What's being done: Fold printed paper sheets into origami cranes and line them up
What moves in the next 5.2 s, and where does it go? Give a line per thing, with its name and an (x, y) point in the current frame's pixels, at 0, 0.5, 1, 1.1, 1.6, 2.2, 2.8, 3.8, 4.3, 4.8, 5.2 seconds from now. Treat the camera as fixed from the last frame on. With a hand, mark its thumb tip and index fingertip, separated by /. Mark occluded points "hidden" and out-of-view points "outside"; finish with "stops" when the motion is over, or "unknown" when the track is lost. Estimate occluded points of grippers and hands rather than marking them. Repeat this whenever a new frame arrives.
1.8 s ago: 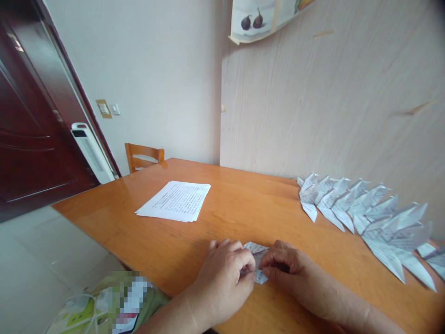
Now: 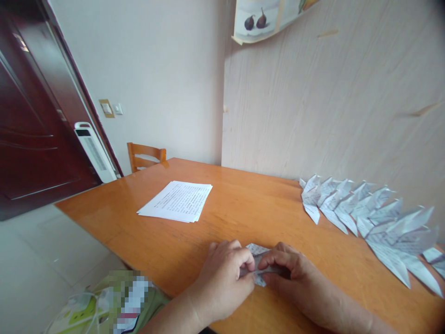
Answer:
left hand: (248, 277)/(251, 275) (246, 279)/(251, 278) (251, 272)/(250, 278) (251, 272)/(250, 278) (249, 274)/(252, 278) (250, 270)/(249, 274) (248, 267)/(248, 270) (251, 268)/(258, 272) (249, 268)/(258, 272) stops
right hand: (268, 275)/(261, 276) (266, 270)/(265, 282) (264, 267)/(267, 276) (264, 267)/(265, 276) (262, 268)/(264, 280) (269, 266)/(272, 274) (269, 263)/(273, 273) (269, 265)/(273, 267) (278, 267)/(283, 270) (288, 266)/(290, 269) (285, 259)/(283, 263)

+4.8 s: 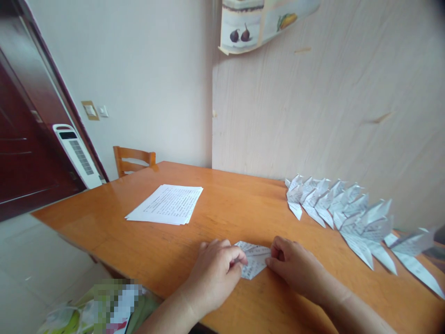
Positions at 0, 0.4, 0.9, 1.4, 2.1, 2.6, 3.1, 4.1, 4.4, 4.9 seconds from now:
partly folded printed paper: (252, 259) (252, 260) (244, 261) (241, 261) (238, 259) (238, 260) (245, 262) (238, 258) (244, 253) (253, 245)
left hand: (236, 265)/(246, 268) (236, 266)/(245, 267) (233, 266)/(241, 261) (228, 267)/(234, 269) (222, 270)/(232, 271) (223, 271)/(228, 272) (224, 248)/(227, 250) (243, 242)/(239, 241) (236, 240)/(239, 239) (243, 230)/(246, 233)
right hand: (274, 261)/(276, 263) (269, 253)/(268, 257) (255, 261)/(252, 266) (251, 261)/(251, 267) (244, 264)/(252, 267) (237, 267)/(253, 267) (260, 245)/(265, 256) (262, 251)/(257, 248) (262, 241)/(259, 243) (260, 229)/(262, 229)

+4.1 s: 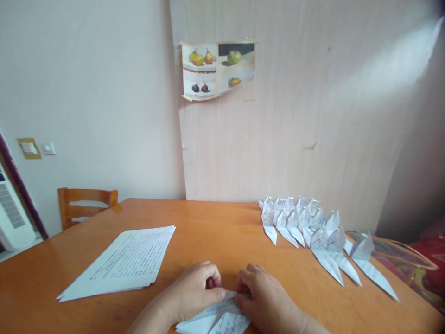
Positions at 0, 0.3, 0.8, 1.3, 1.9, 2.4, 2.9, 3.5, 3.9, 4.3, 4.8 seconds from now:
partly folded printed paper: (220, 318) (226, 308) (234, 295) (234, 287) (234, 292) (233, 296) (234, 299) (233, 301) (231, 289) (231, 281) (236, 280)
left hand: (223, 293)/(219, 293) (215, 292)/(218, 290) (221, 277)/(224, 281) (222, 275)/(223, 261) (227, 283)/(226, 287) (227, 289)/(221, 301) (229, 289)/(221, 302) (229, 288)/(218, 302) (222, 280)/(224, 290) (222, 274)/(225, 277) (220, 285)/(230, 286)
right hand: (245, 299)/(240, 296) (244, 285)/(240, 289) (240, 270)/(242, 268) (243, 276)/(244, 272) (245, 284)/(243, 287) (244, 288)/(243, 299) (245, 287)/(248, 300) (242, 288)/(247, 303) (247, 273)/(242, 274) (247, 273)/(242, 260) (255, 284)/(243, 283)

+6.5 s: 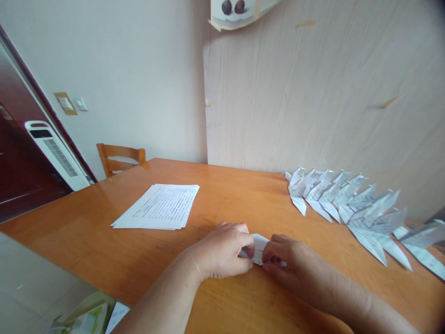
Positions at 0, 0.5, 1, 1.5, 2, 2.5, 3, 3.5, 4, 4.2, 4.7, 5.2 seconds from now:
partly folded printed paper: (258, 250) (257, 248) (256, 248) (256, 248) (256, 248) (259, 247) (266, 251) (256, 248) (252, 247) stops
left hand: (249, 264)/(252, 262) (244, 256)/(249, 262) (248, 252)/(244, 258) (249, 255)/(244, 257) (250, 253)/(247, 254) (251, 251)/(260, 259) (249, 252)/(260, 258) (253, 255)/(258, 255) (242, 255)/(251, 246) (239, 256)/(250, 245) (239, 254)/(250, 243) (242, 255)/(250, 242)
right hand: (272, 265)/(270, 271) (270, 257)/(271, 268) (269, 254)/(269, 260) (270, 256)/(269, 259) (270, 255)/(269, 259) (270, 257)/(272, 259) (286, 259)/(290, 259) (262, 257)/(266, 262) (262, 260)/(266, 259) (260, 259)/(265, 258) (254, 256)/(262, 259) (250, 257)/(261, 259)

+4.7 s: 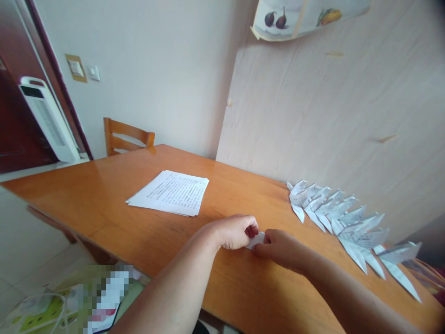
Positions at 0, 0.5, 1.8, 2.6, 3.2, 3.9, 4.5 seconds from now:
partly folded printed paper: (257, 240) (257, 239) (268, 246) stops
left hand: (246, 246)/(257, 238) (250, 247)/(257, 237) (254, 249)/(259, 246) (254, 240)/(260, 237) (260, 242)/(266, 243) (262, 251)/(270, 251) (261, 250)/(265, 253)
right hand: (258, 250)/(265, 253) (255, 250)/(264, 253) (284, 262)/(286, 259) (280, 241)/(278, 240) (291, 245)/(285, 247) (287, 256)/(274, 252) (280, 259)/(275, 258)

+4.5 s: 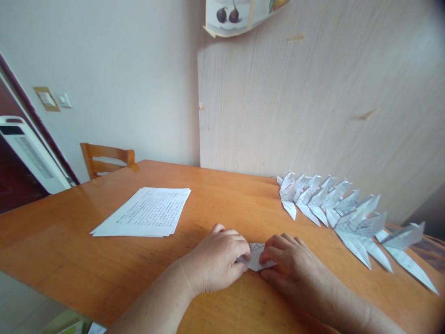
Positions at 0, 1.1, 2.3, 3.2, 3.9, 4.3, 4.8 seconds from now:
partly folded printed paper: (255, 257) (253, 253) (253, 255) (262, 254) (248, 254) (245, 253) (243, 251)
left hand: (244, 265)/(248, 268) (240, 256)/(244, 262) (242, 256)/(252, 262) (241, 257)/(252, 262) (239, 258)/(250, 261) (233, 260)/(248, 258) (241, 262)/(247, 253)
right hand: (268, 271)/(263, 271) (265, 255)/(266, 264) (259, 256)/(265, 261) (282, 254)/(286, 257) (260, 263)/(258, 259) (253, 262)/(257, 258) (246, 258)/(255, 254)

